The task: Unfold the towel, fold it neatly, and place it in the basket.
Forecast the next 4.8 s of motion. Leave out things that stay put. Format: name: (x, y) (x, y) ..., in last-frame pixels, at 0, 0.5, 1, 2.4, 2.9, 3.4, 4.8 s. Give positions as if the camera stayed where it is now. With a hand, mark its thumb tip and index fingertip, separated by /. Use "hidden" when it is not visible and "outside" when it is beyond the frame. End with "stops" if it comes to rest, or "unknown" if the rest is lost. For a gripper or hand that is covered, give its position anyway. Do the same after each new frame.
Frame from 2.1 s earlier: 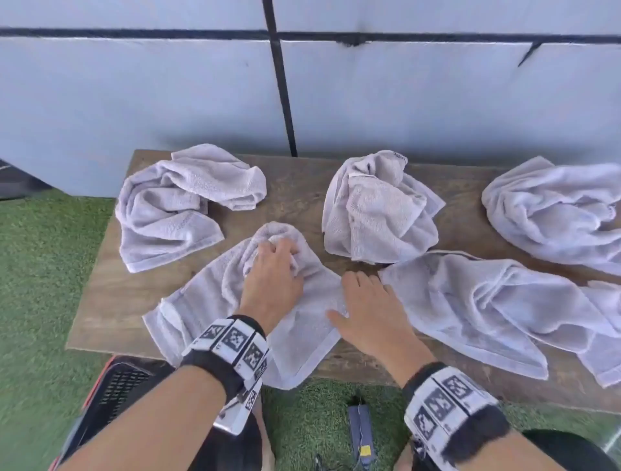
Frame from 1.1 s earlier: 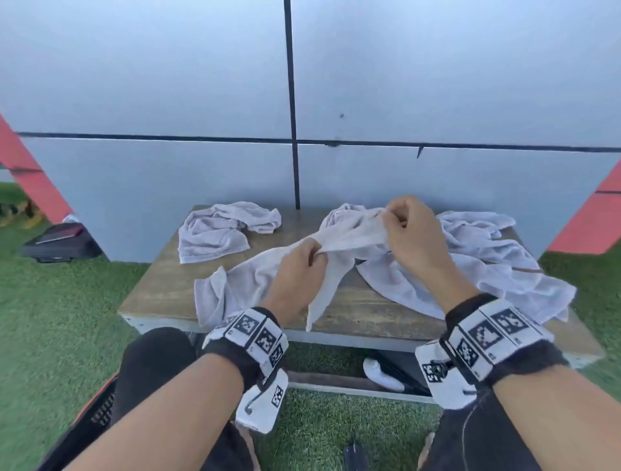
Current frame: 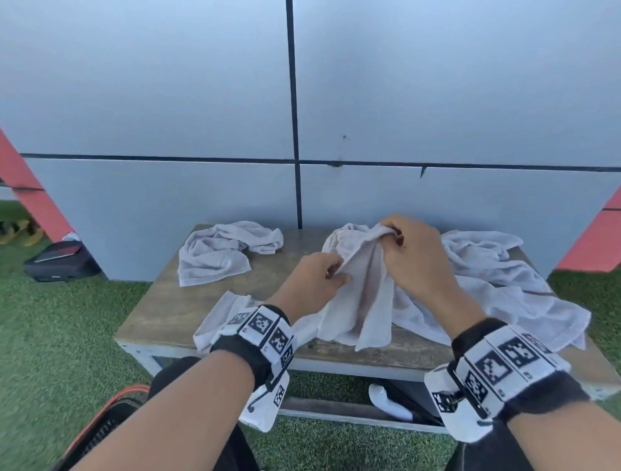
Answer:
light grey towel with checkered stripe: (349, 296) (347, 299) (353, 283) (368, 289) (369, 289) (379, 288) (344, 279)
left hand: (346, 272)/(328, 282) (366, 249)/(355, 256) (294, 251)/(293, 250) (349, 233)/(345, 224) (348, 235)/(334, 239) (355, 240)/(338, 245) (321, 251)/(307, 259)
right hand: (387, 235)/(375, 238) (365, 253)/(379, 260) (423, 226)/(435, 237) (373, 219)/(375, 229) (364, 217)/(370, 220) (399, 231)/(400, 238) (372, 263)/(356, 266)

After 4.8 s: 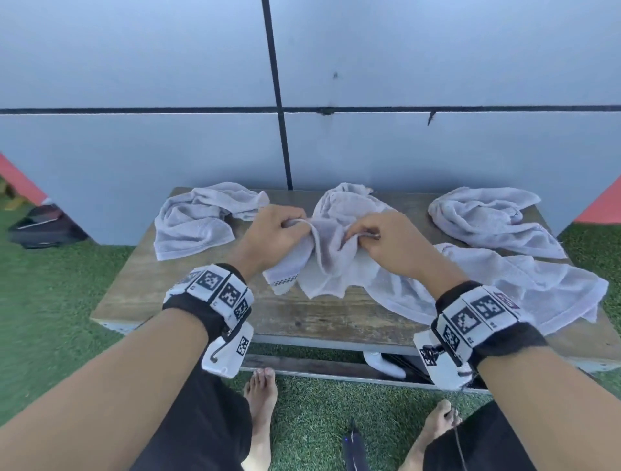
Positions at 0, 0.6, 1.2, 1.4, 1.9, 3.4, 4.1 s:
light grey towel with checkered stripe: (330, 258) (312, 298) (304, 145) (296, 129) (294, 126) (281, 206) (291, 248)
left hand: (302, 227)/(286, 238) (299, 286)/(283, 293) (257, 98)/(264, 109) (240, 84)/(249, 95) (221, 81)/(238, 81) (154, 133)/(162, 147) (217, 190)/(219, 194)
right hand: (364, 238)/(345, 243) (322, 289)/(324, 301) (348, 102)/(343, 109) (352, 90)/(346, 92) (367, 76)/(360, 77) (398, 122)/(400, 139) (359, 182)/(363, 191)

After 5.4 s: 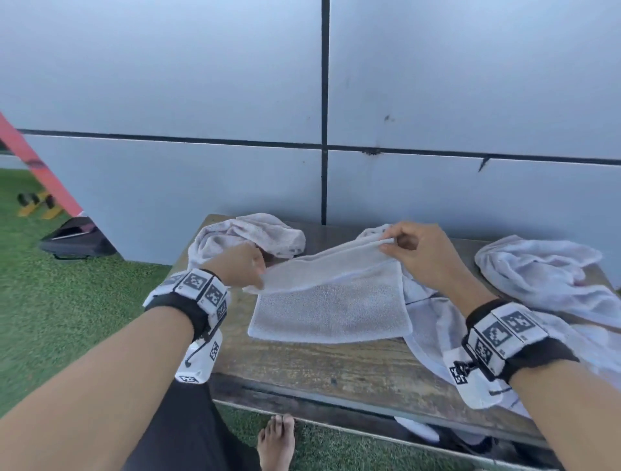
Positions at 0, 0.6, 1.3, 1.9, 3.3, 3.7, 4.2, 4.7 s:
light grey towel with checkered stripe: (332, 296) (352, 330) (348, 330) (352, 328) (357, 305) (340, 240) (325, 358) (323, 358)
left hand: (259, 284)/(261, 274) (364, 292)/(357, 289) (358, 284)/(350, 287) (357, 293)/(349, 294) (253, 244)/(254, 240) (230, 169)/(234, 160) (231, 356)/(238, 354) (244, 331)/(245, 330)
right hand: (383, 248)/(382, 245) (378, 290)/(370, 275) (371, 282)/(365, 279) (365, 275)/(368, 280) (491, 201)/(487, 206) (471, 159)/(468, 159) (423, 348)/(432, 361) (403, 314)/(413, 326)

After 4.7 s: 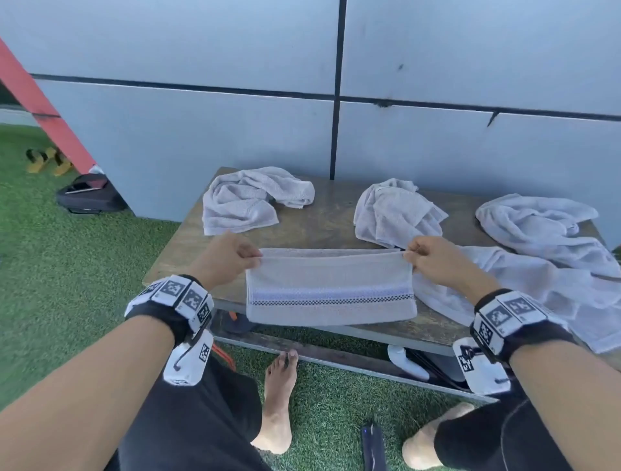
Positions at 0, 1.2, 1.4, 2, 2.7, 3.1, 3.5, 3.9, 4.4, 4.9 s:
light grey towel with checkered stripe: (331, 287) (332, 288) (334, 247) (333, 265) (332, 266) (333, 266) (331, 267) (330, 268) (315, 275) (314, 276)
left hand: (260, 262)/(260, 261) (264, 253)/(265, 252) (265, 215)/(265, 218) (264, 279)/(253, 275) (264, 280)/(251, 282) (329, 260)/(326, 239) (326, 263)/(321, 239) (306, 261)/(297, 238) (280, 270)/(268, 246) (282, 275)/(262, 254)
right hand: (405, 253)/(414, 262) (397, 256)/(394, 249) (407, 225)/(404, 223) (401, 286)/(410, 288) (412, 288)/(417, 286) (339, 265)/(338, 241) (337, 264)/(340, 241) (351, 267)/(364, 241) (338, 277)/(350, 250) (361, 265)/(373, 257)

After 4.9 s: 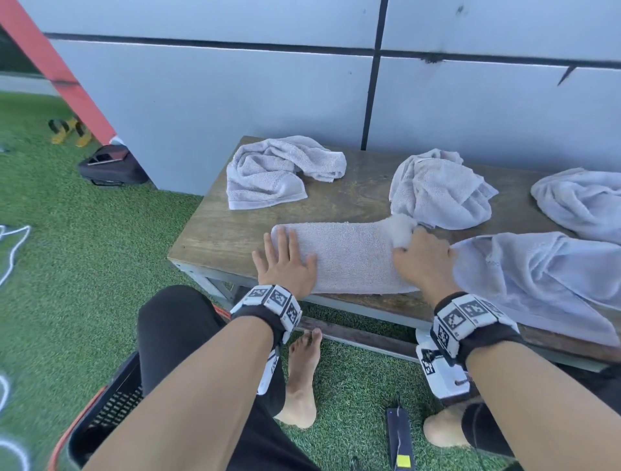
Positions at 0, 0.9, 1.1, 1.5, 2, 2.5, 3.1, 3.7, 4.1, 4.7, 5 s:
light grey towel with checkered stripe: (347, 256) (370, 262) (372, 263) (379, 255) (363, 273) (360, 258) (361, 255) (362, 250) (357, 248) (354, 256) (354, 258)
left hand: (313, 254)/(290, 231) (304, 308)/(352, 289) (296, 306)/(347, 285) (347, 266)/(348, 269) (337, 251)/(329, 269) (330, 235)/(326, 235) (328, 227)/(321, 233) (357, 242)/(351, 229) (342, 237)/(332, 212) (355, 256)/(345, 231) (350, 253)/(309, 234)
right hand: (400, 245)/(413, 237) (404, 290)/(381, 259) (402, 315)/(379, 271) (377, 341)/(380, 277) (387, 280)/(385, 276) (385, 240)/(389, 253) (387, 230)/(392, 249) (374, 242)/(369, 221) (365, 252)/(372, 230) (364, 257)/(360, 231) (362, 261)/(368, 234)

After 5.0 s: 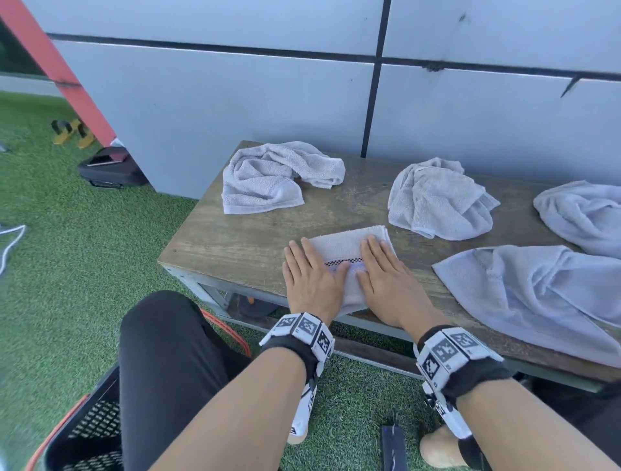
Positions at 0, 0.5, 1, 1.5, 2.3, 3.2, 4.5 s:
light grey towel with checkered stripe: (349, 267) (362, 293) (316, 271) (236, 271) (160, 350) (142, 420) hidden
left hand: (345, 261)/(304, 241) (347, 281)/(339, 275) (300, 267)/(293, 249) (207, 272)/(194, 255) (134, 374)/(134, 358) (123, 425)/(133, 431) (96, 304)/(107, 305)
right hand: (358, 271)/(365, 242) (378, 291)/(383, 271) (353, 260)/(352, 262) (278, 243)/(279, 238) (183, 327)/(175, 314) (149, 396)/(150, 400) (107, 295)/(109, 301)

